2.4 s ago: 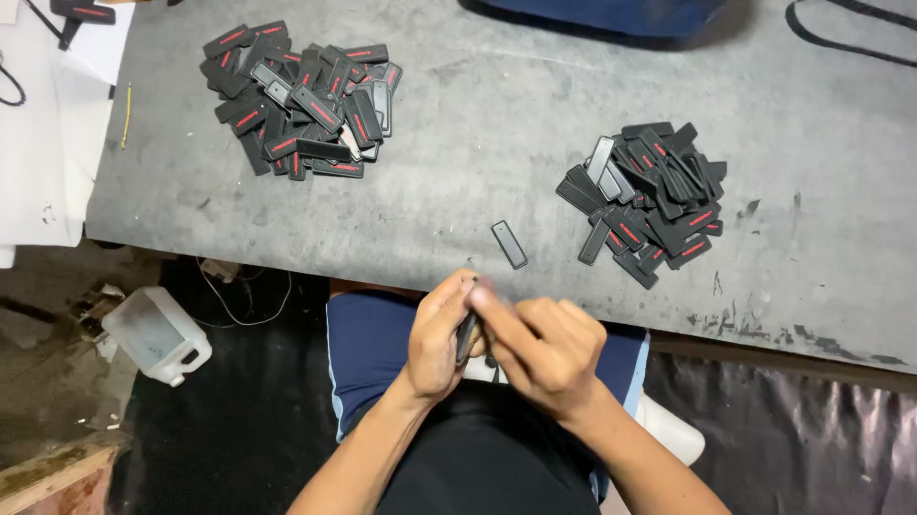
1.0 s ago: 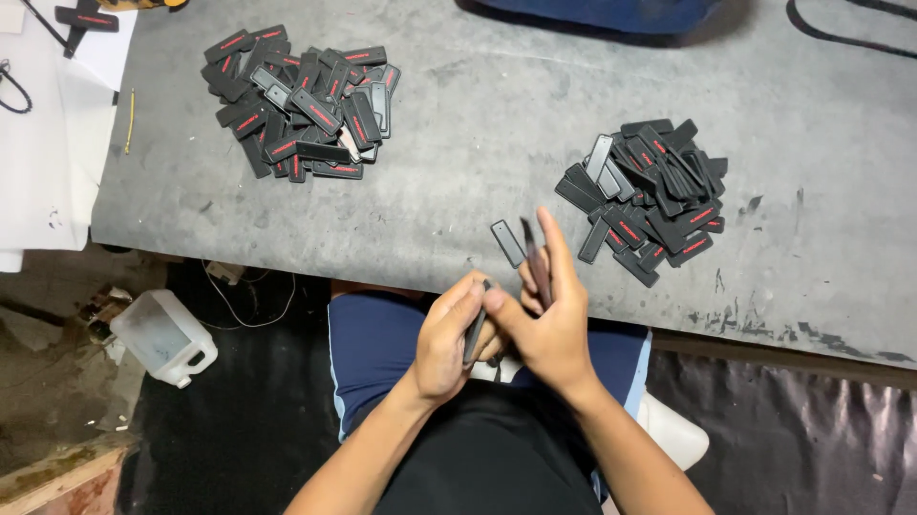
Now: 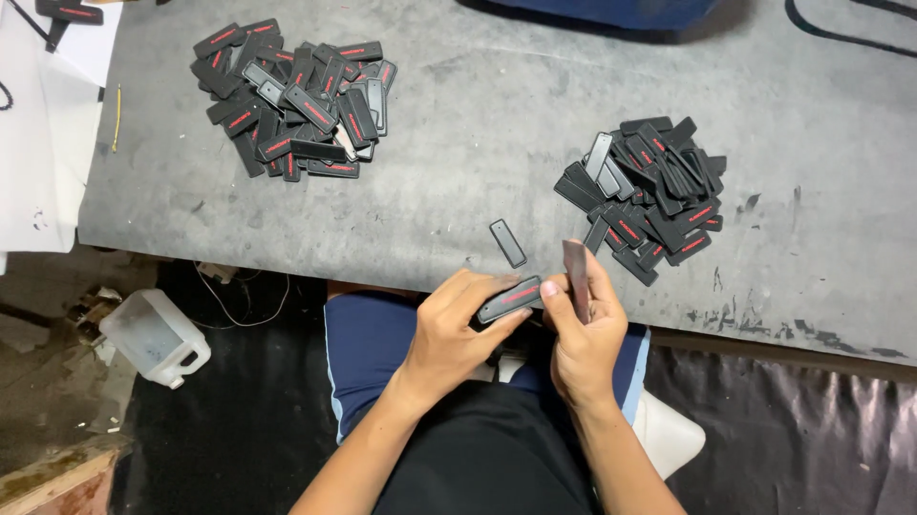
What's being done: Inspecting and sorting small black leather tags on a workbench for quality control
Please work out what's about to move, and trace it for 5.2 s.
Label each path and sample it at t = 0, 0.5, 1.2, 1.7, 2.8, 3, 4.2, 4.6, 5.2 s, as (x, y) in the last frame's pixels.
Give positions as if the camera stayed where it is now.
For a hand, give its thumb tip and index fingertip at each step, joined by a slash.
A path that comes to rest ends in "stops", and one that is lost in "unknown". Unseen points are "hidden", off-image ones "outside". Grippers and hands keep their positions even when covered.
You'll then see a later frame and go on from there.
black tag with red lettering: (509, 299) (523, 276) (308, 116) stops
black tag with red lettering: (507, 243) (507, 243) (505, 240) (500, 262) (495, 304) (496, 318) stops
reddish-brown sandpaper strip: (576, 279) (597, 267) (520, 254) (528, 266) (541, 291) (507, 297) hidden hidden hidden
left hand: (529, 303)/(521, 281) (488, 291)/(477, 266) (301, 133)/(282, 112) (477, 225)/(500, 233) (497, 263)/(512, 287) (502, 270)/(513, 298) (506, 275)/(514, 302) (507, 270)/(514, 299) (512, 260)/(516, 290)
right hand: (547, 284)/(573, 246) (565, 269)/(593, 241) (506, 258)/(537, 216) (503, 279)/(531, 242) (546, 301)/(537, 264) (514, 315)/(505, 286) (516, 348)/(496, 319) (515, 351)/(493, 319) (525, 312)/(514, 282)

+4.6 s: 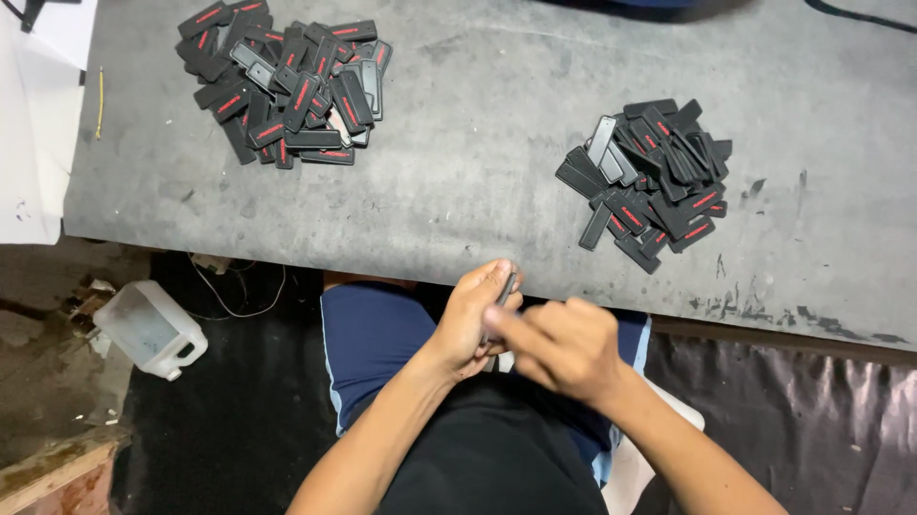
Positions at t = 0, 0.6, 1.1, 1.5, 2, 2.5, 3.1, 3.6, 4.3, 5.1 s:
black tag with red lettering: (500, 305) (502, 306) (502, 297) (502, 316) (501, 315) (499, 311) (498, 319) (496, 311) (494, 326) (494, 302)
reddish-brown sandpaper strip: hidden hidden (496, 339) (505, 313) (515, 283) hidden hidden hidden hidden (549, 288)
left hand: (509, 260)/(515, 290) (513, 250)/(518, 281) (511, 256)/(517, 286) (514, 257)/(521, 290) (509, 259)/(515, 289) (507, 260)/(517, 290) (508, 260)/(512, 292) (505, 260)/(511, 292) (507, 261)/(514, 297) (495, 273)/(504, 289)
right hand: (517, 344)/(494, 311) (528, 304)/(516, 274) (513, 357)/(493, 328) (525, 319)/(510, 289) (529, 300)/(518, 268) (521, 342)/(500, 306) (526, 317)/(513, 281) (516, 361)/(495, 323) (523, 341)/(507, 300) (562, 297)/(542, 264)

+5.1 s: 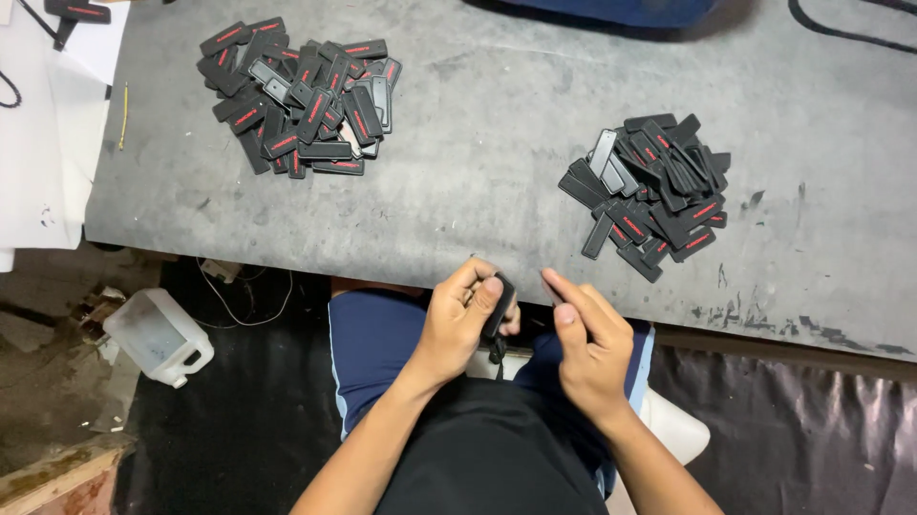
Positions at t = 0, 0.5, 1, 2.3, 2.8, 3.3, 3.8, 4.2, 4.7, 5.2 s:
black tag with red lettering: (499, 306) (513, 302) (511, 298) (506, 300) (495, 291) (503, 321) (482, 283) (482, 286) (487, 300) (487, 320)
reddish-brown sandpaper strip: (552, 292) (538, 305) (535, 302) (527, 308) (542, 306) (560, 306) (499, 337) (474, 334) (489, 312) (503, 290)
left hand: (499, 278)/(508, 294) (530, 292)/(532, 314) (519, 282)/(524, 305) (515, 289)/(520, 312) (493, 280)/(505, 305) (529, 316)/(524, 321) (471, 247)/(479, 285) (479, 253)/(489, 286) (492, 264)/(503, 290) (500, 272)/(507, 299)
right hand: (564, 300)/(544, 269) (550, 317)/(534, 289) (549, 313)/(532, 287) (543, 320)/(524, 293) (558, 320)/(540, 285) (538, 313)/(554, 252) (490, 341)/(494, 307) (489, 346)/(476, 320) (488, 355)/(472, 329) (514, 308)/(505, 279)

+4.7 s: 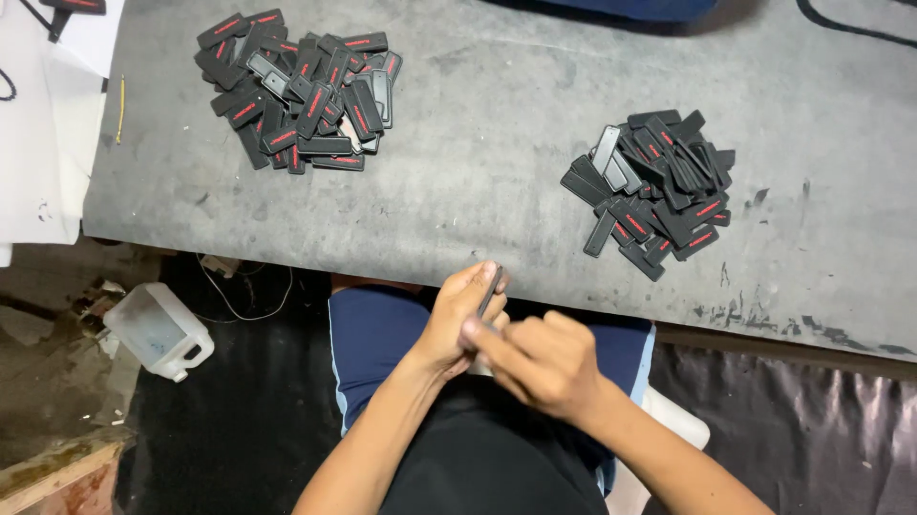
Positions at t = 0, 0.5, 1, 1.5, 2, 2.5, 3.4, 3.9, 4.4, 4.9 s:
black tag with red lettering: (487, 299) (487, 319) (488, 319) (481, 318) (487, 320) (486, 323) (491, 309) (487, 318) stops
reddish-brown sandpaper strip: (489, 312) (503, 289) (503, 287) (494, 291) (504, 287) (500, 294) hidden hidden hidden hidden
left hand: (492, 262)/(504, 289) (500, 271)/(507, 298) (504, 269)/(512, 296) (498, 270)/(497, 299) (502, 272)/(507, 299) (499, 274)/(504, 303) (501, 272)/(504, 298) (500, 275)/(504, 300) (499, 272)/(502, 301) (493, 272)/(494, 307)
right hand: (488, 356)/(472, 328) (514, 307)/(506, 279) (517, 304)/(507, 277) (510, 309)/(500, 282) (519, 303)/(508, 275) (515, 313)/(507, 283) (493, 363)/(477, 333) (508, 336)/(496, 309) (511, 326)/(500, 291) (547, 297)/(532, 266)

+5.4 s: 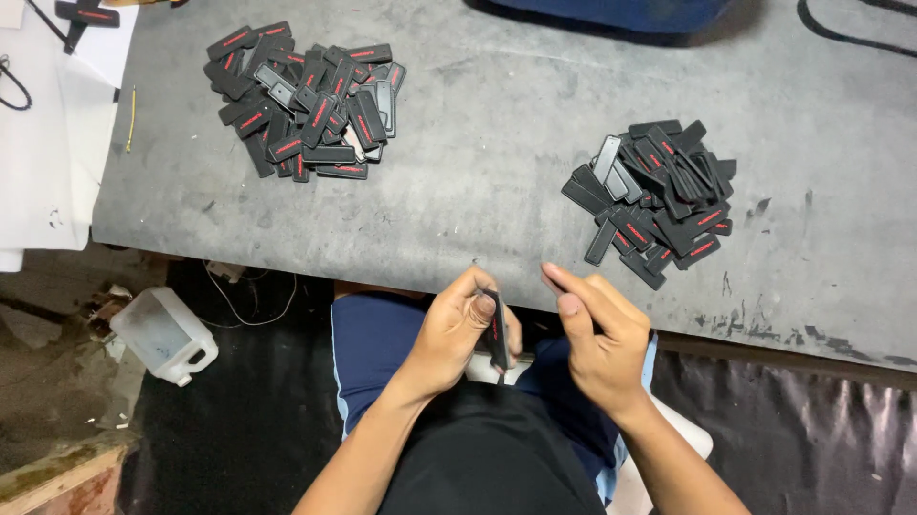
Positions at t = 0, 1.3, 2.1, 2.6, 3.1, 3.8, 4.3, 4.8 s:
black tag with red lettering: (496, 329) (506, 328) (507, 327) (501, 308) (510, 319) (482, 287) (495, 304) (446, 268)
reddish-brown sandpaper strip: hidden (519, 318) (517, 315) (539, 324) (564, 286) (561, 328) (526, 314) (542, 308)
left hand: (494, 294)/(500, 306) (520, 319)/(524, 324) (514, 313)/(521, 317) (494, 295)/(499, 312) (509, 309)/(515, 326) (504, 299)/(503, 299) (526, 312)/(520, 323) (463, 271)/(470, 279)
right hand: (564, 291)/(544, 266) (537, 332)/(522, 304) (534, 330)/(521, 300) (555, 340)/(545, 311) (571, 303)/(562, 261) (533, 320)/(549, 284) (538, 325)/(525, 298) (551, 321)/(539, 291)

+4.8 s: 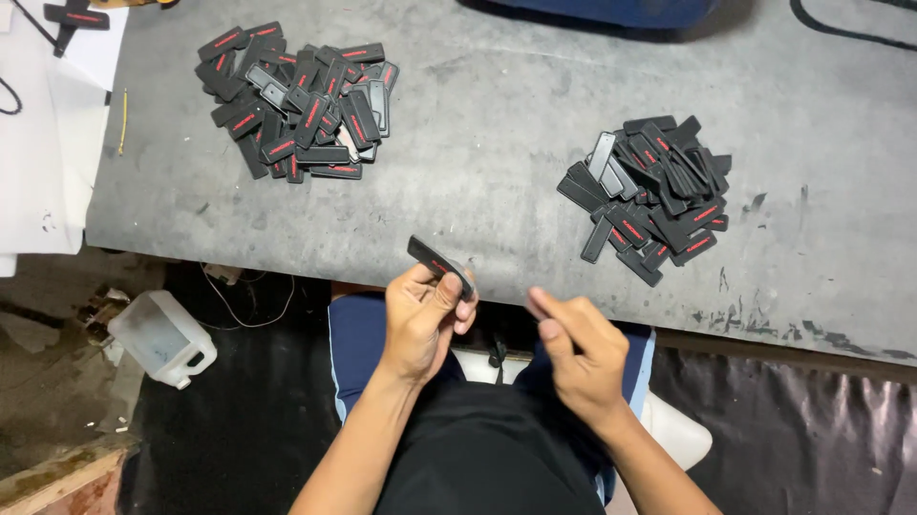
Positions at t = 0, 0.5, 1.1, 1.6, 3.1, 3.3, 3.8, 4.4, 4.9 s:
black tag with red lettering: (440, 267) (491, 295) (521, 311) (542, 316) (335, 180) stops
black tag with red lettering: (596, 240) (596, 240) (596, 240) (596, 240) (545, 242) (504, 263) (487, 284) (486, 295) (487, 296)
reddish-brown sandpaper strip: (537, 306) (540, 286) (565, 270) (563, 264) (584, 266) (545, 296) (477, 315) (472, 332) hidden
left hand: (458, 271)/(465, 278) (512, 320)/(522, 317) (524, 335)/(513, 336) (542, 338)/(548, 317) (499, 243)/(519, 250) (496, 241)/(506, 272) (489, 254)/(502, 287) (495, 264)/(501, 296) (495, 267)/(501, 300)
right hand: (546, 319)/(534, 290) (505, 318)/(534, 234) (539, 284)/(561, 225) (550, 288)/(551, 240) (554, 266)/(583, 235) (516, 294)/(546, 253) (490, 337)/(479, 314) (493, 343)/(477, 318) (497, 341)/(481, 318)

